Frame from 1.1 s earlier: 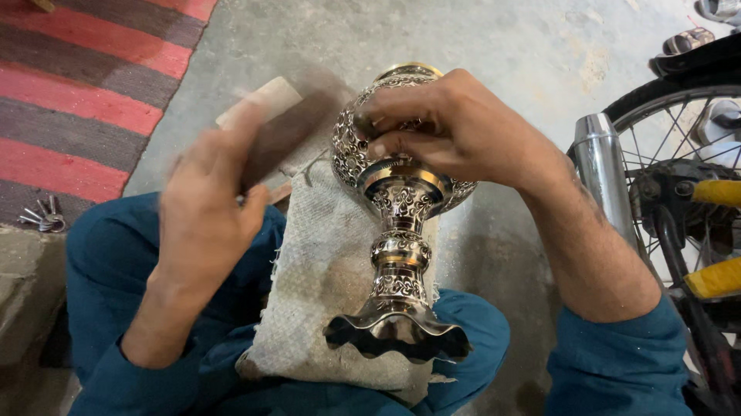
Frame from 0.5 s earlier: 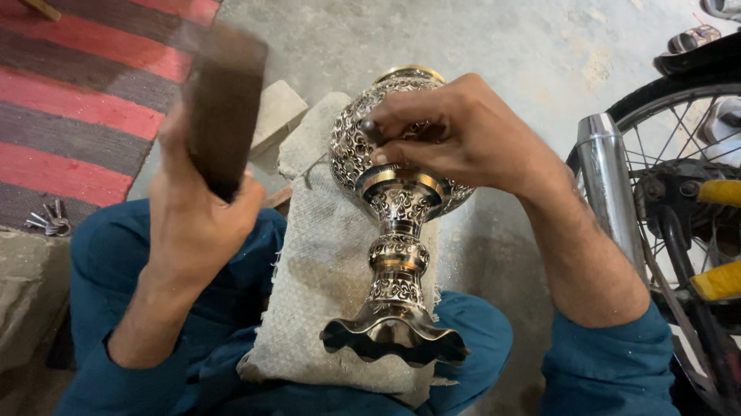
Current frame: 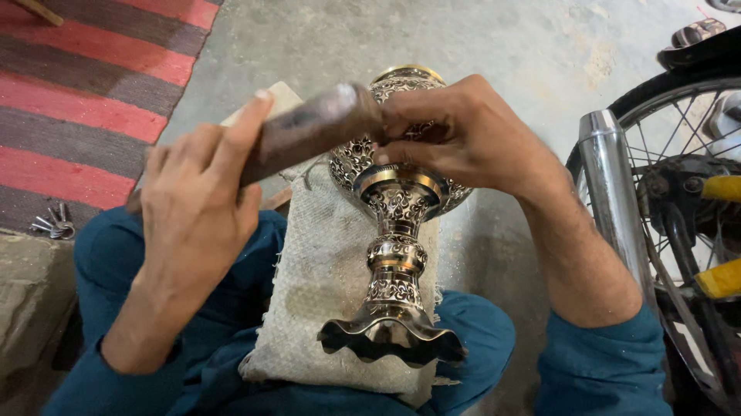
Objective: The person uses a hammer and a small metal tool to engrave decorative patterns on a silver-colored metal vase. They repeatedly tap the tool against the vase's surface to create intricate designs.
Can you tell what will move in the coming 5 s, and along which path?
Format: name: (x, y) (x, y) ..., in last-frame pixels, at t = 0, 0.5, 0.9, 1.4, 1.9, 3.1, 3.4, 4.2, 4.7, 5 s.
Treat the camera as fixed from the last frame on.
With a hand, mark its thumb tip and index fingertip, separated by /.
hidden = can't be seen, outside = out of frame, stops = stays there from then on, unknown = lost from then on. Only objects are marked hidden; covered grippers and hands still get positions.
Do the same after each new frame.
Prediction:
dark wooden mallet stick: (261, 150) (259, 143) (261, 143) (266, 129) (277, 115) (279, 130) (282, 118) (283, 119) (289, 115) (319, 114)
small metal engraving chisel: (381, 135) (385, 133) (392, 135) (398, 123) (408, 126) (427, 141) (435, 138) hidden hidden (452, 146)
left hand: (253, 175)/(246, 105) (251, 172)/(254, 90) (254, 170)/(270, 89) (256, 161)/(265, 76) (260, 155)/(280, 69) (273, 140)/(319, 56) (273, 129)/(317, 61) (296, 121)/(364, 64) (309, 127)/(371, 49) (321, 128)/(381, 42)
right hand: (383, 158)/(376, 142) (393, 151)/(374, 127) (394, 153)/(386, 134) (402, 148)/(397, 136) (408, 151)/(402, 125) (424, 155)/(422, 136) (429, 158)/(426, 140) (437, 160)/(434, 139) (441, 160)/(440, 145) (444, 161)/(442, 146)

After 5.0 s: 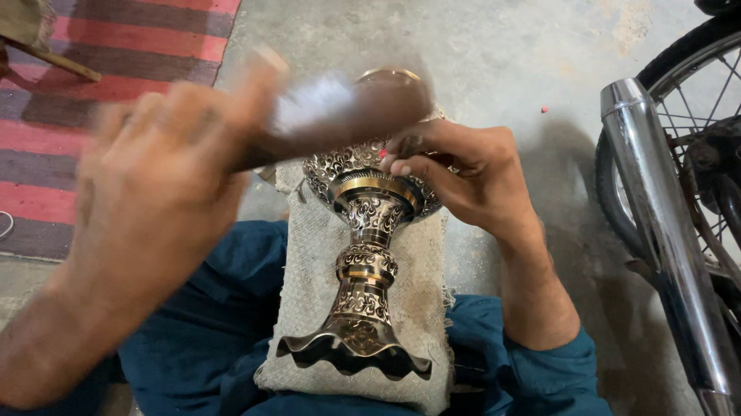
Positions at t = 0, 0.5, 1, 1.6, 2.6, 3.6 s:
dark wooden mallet stick: (249, 136) (229, 142) (240, 133) (240, 125) (219, 121) (186, 359)
small metal engraving chisel: (405, 148) hidden hidden (419, 160) (438, 162) (445, 292)
engraved silver metal vase: (372, 216) (372, 216) (372, 216) (372, 216) (372, 216) (359, 232)
left hand: (243, 151)/(259, 61) (234, 129)/(296, 80) (248, 139)/(296, 65) (244, 109)/(326, 55) (234, 125)/(302, 63) (381, 404)/(396, 376)
right hand: (401, 164)/(394, 149) (407, 167)/(401, 146) (409, 171)/(411, 157) (413, 171)/(415, 154) (430, 173)/(430, 161) (454, 304)/(428, 306)

